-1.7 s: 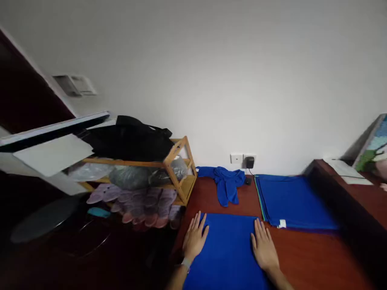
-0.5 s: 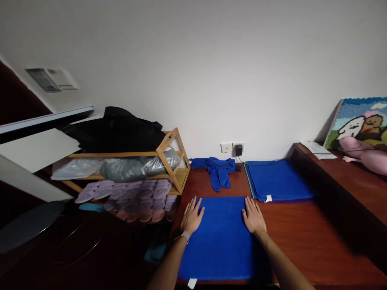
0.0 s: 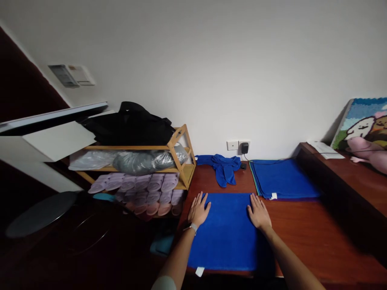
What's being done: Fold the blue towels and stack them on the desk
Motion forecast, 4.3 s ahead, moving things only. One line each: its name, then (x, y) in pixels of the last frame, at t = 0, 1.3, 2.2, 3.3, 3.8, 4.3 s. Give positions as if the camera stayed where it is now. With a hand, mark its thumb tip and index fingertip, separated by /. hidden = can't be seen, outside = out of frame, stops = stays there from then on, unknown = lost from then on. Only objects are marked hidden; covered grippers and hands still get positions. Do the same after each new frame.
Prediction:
left hand: (209, 203)/(207, 193) (248, 207)/(247, 197) (237, 210)/(235, 197) (222, 222)/(215, 208) (218, 232)/(212, 218) (204, 235)/(197, 221)

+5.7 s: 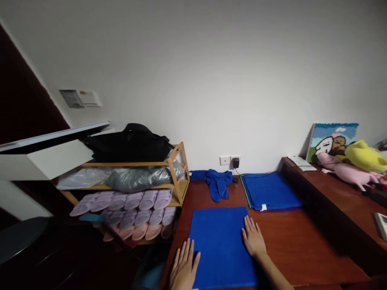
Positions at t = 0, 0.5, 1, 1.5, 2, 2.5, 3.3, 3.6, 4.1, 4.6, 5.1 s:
left hand: (197, 254)/(192, 238) (238, 227)/(235, 215) (202, 225)/(195, 215) (210, 220)/(203, 210) (213, 219)/(208, 211) (200, 222)/(194, 213) (207, 243)/(202, 229) (201, 247)/(194, 233) (200, 247)/(194, 232) (232, 220)/(228, 210) (203, 233)/(197, 221)
right hand: (242, 227)/(244, 216) (243, 229)/(244, 218) (242, 223)/(244, 212) (239, 218)/(242, 208) (240, 218)/(242, 209) (243, 230)/(245, 219) (244, 237)/(246, 225) (243, 236)/(246, 224) (239, 221)/(242, 211) stops

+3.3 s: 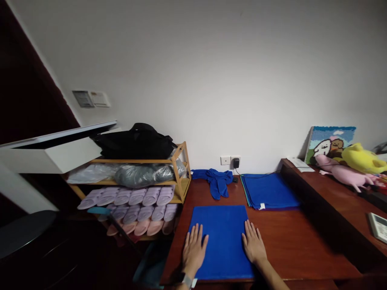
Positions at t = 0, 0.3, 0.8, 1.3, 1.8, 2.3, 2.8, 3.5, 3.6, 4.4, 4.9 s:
folded blue towel: (221, 241) (221, 241) (221, 241) (221, 241) (221, 241) (221, 241) (221, 241) (221, 241) (221, 241) (221, 241) (214, 259)
stack of folded towels: (268, 191) (268, 191) (268, 191) (268, 191) (268, 191) (269, 189) (273, 202) (276, 213) stops
left hand: (207, 237)/(202, 224) (201, 241)/(195, 228) (200, 241)/(195, 227) (231, 217)/(227, 207) (203, 228)/(198, 217) (203, 228)/(198, 216) (201, 228)/(197, 217) (199, 226)/(196, 215) (211, 222)/(208, 211) (179, 268)/(184, 249) outside/(179, 282)
right hand: (242, 234)/(245, 222) (242, 232)/(245, 221) (238, 218)/(241, 209) (239, 218)/(241, 209) (238, 219)/(241, 209) (255, 201)/(257, 194) (257, 219)/(259, 209) (234, 216)/(236, 207) (230, 216)/(233, 207) (234, 244)/(229, 232) (254, 286)/(239, 277)

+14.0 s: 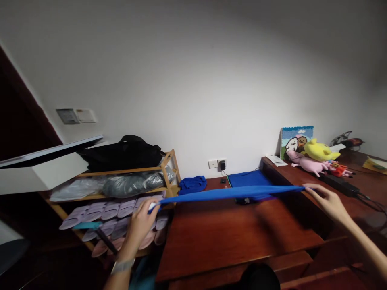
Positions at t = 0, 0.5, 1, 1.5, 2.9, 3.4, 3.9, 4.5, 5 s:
long blue towel: (229, 193) (226, 238) (228, 239) (229, 233) stops
left hand: (158, 206)/(159, 203) (173, 273)/(180, 260) (166, 259)/(174, 251) (188, 224)/(187, 215) stops
right hand: (307, 190)/(304, 188) (293, 245)/(289, 242) (290, 237)/(287, 235) (258, 213)/(257, 206) (269, 198)/(268, 191) unknown

